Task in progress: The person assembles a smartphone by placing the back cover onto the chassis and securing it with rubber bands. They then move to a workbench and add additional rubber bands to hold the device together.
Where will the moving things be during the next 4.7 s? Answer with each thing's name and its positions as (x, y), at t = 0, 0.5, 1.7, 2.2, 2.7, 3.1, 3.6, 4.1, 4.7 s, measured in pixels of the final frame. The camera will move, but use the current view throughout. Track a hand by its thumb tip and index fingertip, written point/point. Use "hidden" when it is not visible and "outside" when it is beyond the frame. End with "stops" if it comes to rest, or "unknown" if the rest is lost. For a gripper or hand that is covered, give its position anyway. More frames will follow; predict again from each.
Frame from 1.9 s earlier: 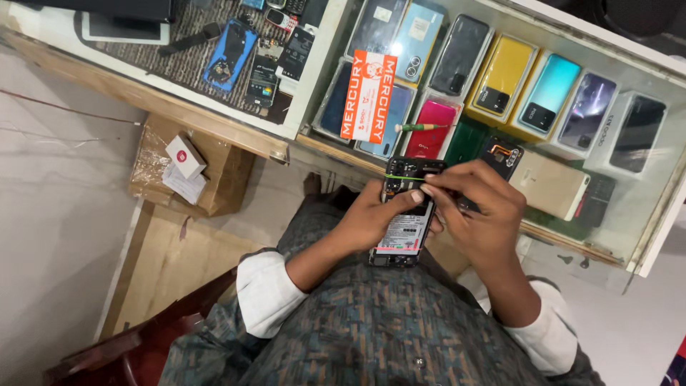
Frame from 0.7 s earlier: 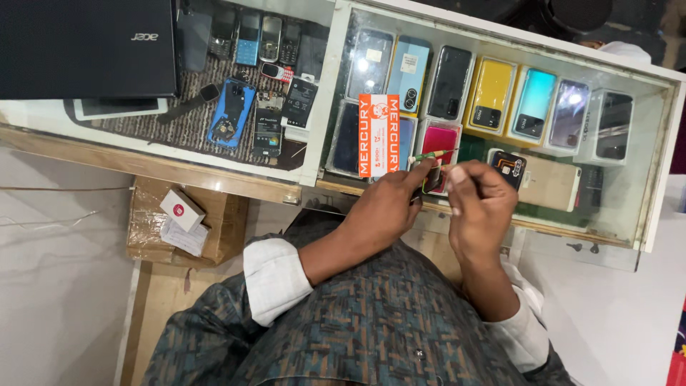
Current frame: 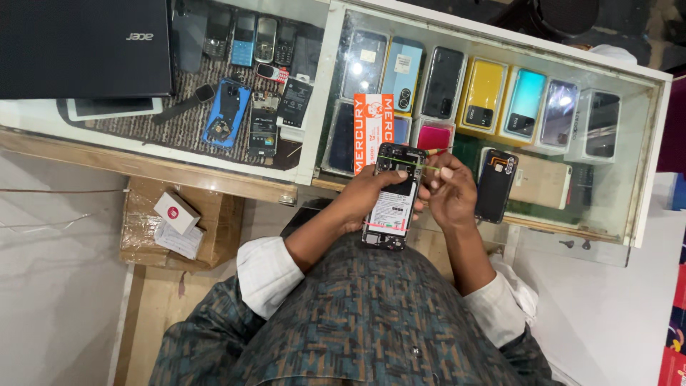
black smartphone chassis: (392, 196) (402, 184) (370, 183) (372, 186) (370, 187) (368, 181) (368, 163) (356, 149) (334, 170)
pink rubber band: (387, 227) hidden (374, 214) (375, 219) (371, 218) (375, 210) (386, 201) hidden hidden
left hand: (402, 175)/(418, 173) (401, 191)/(410, 170) (369, 156)/(388, 140) (377, 159)/(395, 146) (374, 160)/(393, 146) (367, 151)/(389, 144) (361, 132)/(385, 131) (345, 118)/(363, 107) (327, 142)/(346, 127)
right hand: (443, 155)/(433, 159) (418, 179)/(405, 165) (424, 185)/(426, 179) (383, 223)/(386, 214) (383, 224)/(387, 214) (386, 218)/(391, 211) (380, 213)/(387, 208) (392, 202)/(390, 195) (426, 158)/(426, 153)

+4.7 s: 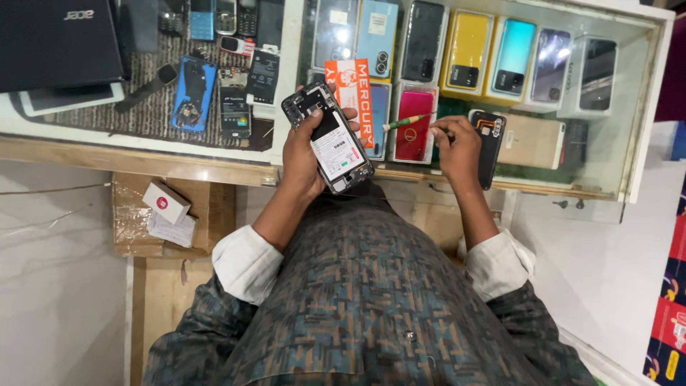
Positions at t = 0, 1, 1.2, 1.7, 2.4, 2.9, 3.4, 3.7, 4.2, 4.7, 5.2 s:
black smartphone chassis: (328, 137) (358, 140) (364, 145) (376, 150) (384, 164) (390, 191) (396, 204) (399, 207) (401, 205) (401, 205) (397, 200)
blue phone back cover: (483, 148) (485, 145) (511, 148) (523, 121) (552, 155) (518, 153) (482, 148) (478, 152) (480, 150) (485, 135) (472, 152)
left hand: (317, 107)/(336, 89) (348, 113)/(370, 93) (355, 119)/(384, 102) (367, 126)/(394, 112) (358, 124)/(409, 116) (391, 175)/(423, 143) (400, 194)/(421, 176) (402, 198)/(423, 179) (409, 198)/(428, 185) (409, 195)/(434, 178) (403, 186)/(419, 173)
right hand: (425, 114)/(425, 109) (453, 151)/(505, 134) (490, 163)/(502, 134) (568, 145)/(507, 107) (556, 196)/(526, 128) (463, 194)/(536, 128) (432, 188)/(517, 113) (436, 194)/(513, 107) (437, 189)/(521, 106) (437, 174)/(524, 98) (429, 187)/(504, 116)

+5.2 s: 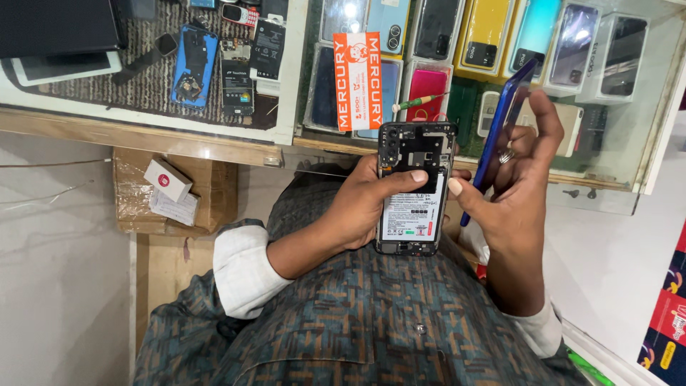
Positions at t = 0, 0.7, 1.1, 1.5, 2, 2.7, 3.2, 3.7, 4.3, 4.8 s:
black smartphone chassis: (414, 189) (405, 179) (400, 172) (398, 171) (409, 171) (413, 175) (403, 183) (404, 187) (399, 204) (402, 213)
blue phone back cover: (498, 139) (483, 175) (476, 182) (506, 178) (418, 169) (407, 195) (397, 206) (397, 209) (392, 230) (394, 247)
left hand: (422, 174)/(438, 161) (410, 158)/(435, 134) (404, 152)/(430, 128) (396, 145)/(429, 125) (348, 131)/(410, 120) (354, 134)/(423, 130) (345, 148)/(395, 150) (343, 159)/(393, 150) (339, 189)/(388, 191) (343, 210)/(380, 200)
right hand: (450, 176)/(537, 101) (439, 211)/(517, 137) (436, 219)/(511, 137) (500, 213)/(505, 134) (402, 194)/(457, 128) (445, 191)/(457, 159) (423, 178)/(436, 156) (432, 179)/(440, 167) (433, 195)/(447, 194) (437, 206)/(454, 208)

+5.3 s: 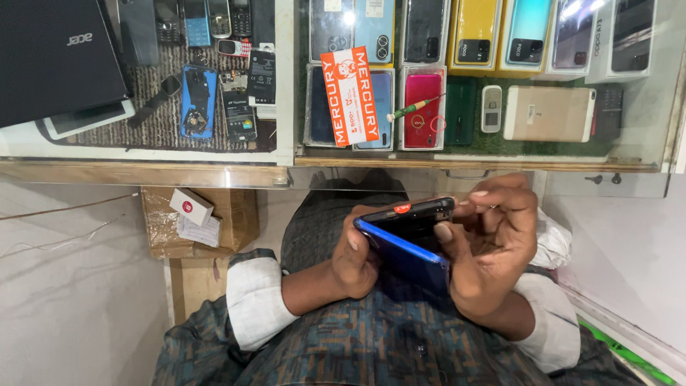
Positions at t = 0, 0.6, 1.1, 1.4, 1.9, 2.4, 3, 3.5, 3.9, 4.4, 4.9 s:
black smartphone chassis: (409, 229) (405, 238) (399, 248) (395, 251) (396, 249) (397, 232) (411, 208) (427, 194) (424, 185) (436, 182) (439, 182)
blue phone back cover: (405, 261) (401, 272) (396, 284) (392, 285) (394, 282) (398, 256) (411, 211) (429, 197) (425, 186) (438, 184) (442, 185)
left hand: (352, 238)/(424, 214) (349, 245)/(424, 207) (338, 258)/(430, 222) (336, 263)/(427, 224) (340, 265)/(429, 219) (344, 237)/(398, 210) (371, 191)/(406, 185) (417, 178)/(439, 160) (389, 149)/(442, 131) (426, 156)/(453, 147) (439, 162)/(457, 160)
right hand: (441, 220)/(478, 203) (434, 228)/(454, 220) (434, 240)/(450, 230) (427, 240)/(445, 231) (429, 236)/(445, 224) (436, 228)/(437, 213) (431, 203)/(443, 176) (440, 194)/(467, 157) (405, 233)/(458, 141) (421, 224)/(458, 150) (423, 228)/(457, 158)

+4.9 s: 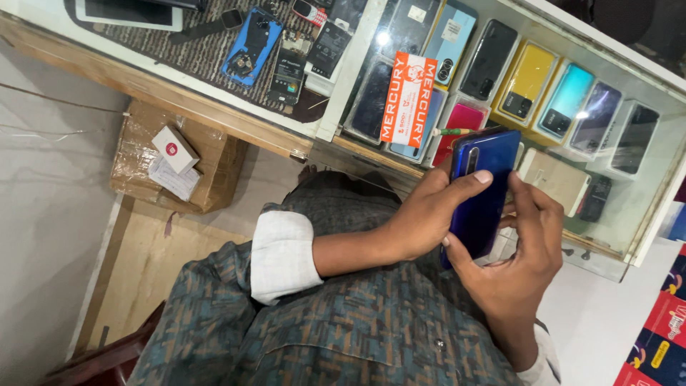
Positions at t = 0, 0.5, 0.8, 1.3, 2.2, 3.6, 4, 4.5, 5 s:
black smartphone chassis: (479, 195) (455, 202) (449, 212) (441, 223) (494, 239) (510, 275) (501, 260) (465, 234) (431, 202)
blue phone back cover: (481, 198) (454, 204) (448, 214) (441, 225) (493, 247) (510, 280) (500, 265) (463, 238) (429, 204)
left hand: (486, 176)/(496, 182) (457, 184)/(482, 180) (449, 186)/(471, 191) (447, 203)/(464, 208) (481, 254)/(505, 224) (487, 285)/(515, 253) (487, 264)/(510, 243) (474, 237)/(477, 213) (438, 177)/(431, 166)
right hand: (448, 233)/(513, 175) (427, 232)/(492, 183) (442, 218)/(501, 182) (455, 213)/(506, 180) (526, 246)/(530, 229) (531, 292)/(543, 267) (523, 270)/(534, 255) (499, 241)/(506, 244) (461, 223)/(465, 220)

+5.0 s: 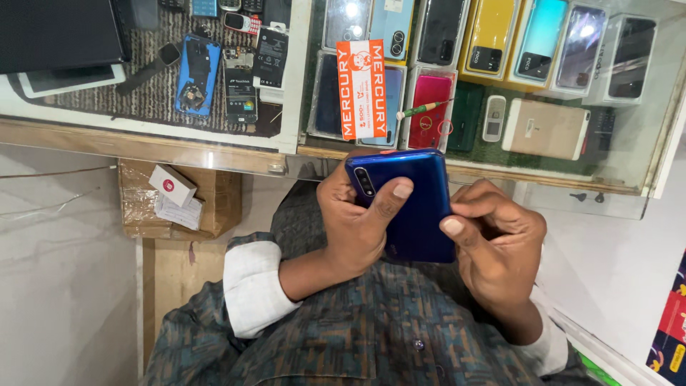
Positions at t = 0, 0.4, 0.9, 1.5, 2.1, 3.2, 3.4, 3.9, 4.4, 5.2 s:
black smartphone chassis: (407, 206) (395, 190) (412, 188) (406, 192) (403, 180) (434, 234) (439, 236) (437, 235) (430, 229) (394, 183)
blue phone back cover: (406, 208) (393, 192) (408, 190) (403, 195) (400, 182) (431, 243) (436, 245) (435, 243) (429, 241) (390, 184)
left hand: (405, 181)/(398, 168) (377, 154)/(380, 141) (392, 176)/(407, 159) (361, 176)/(374, 162) (350, 157)/(371, 142) (409, 226)/(423, 209) (410, 223)/(424, 208) (408, 224)/(419, 209) (410, 213)/(417, 203) (390, 196)/(403, 180)
right hand: (446, 218)/(450, 214) (440, 225)/(442, 215) (455, 225)/(471, 208) (453, 245)/(476, 229) (446, 236)/(473, 232) (465, 256)/(497, 243) (459, 259)/(492, 242) (463, 263)/(489, 242) (461, 263)/(483, 236) (429, 232)/(445, 210)

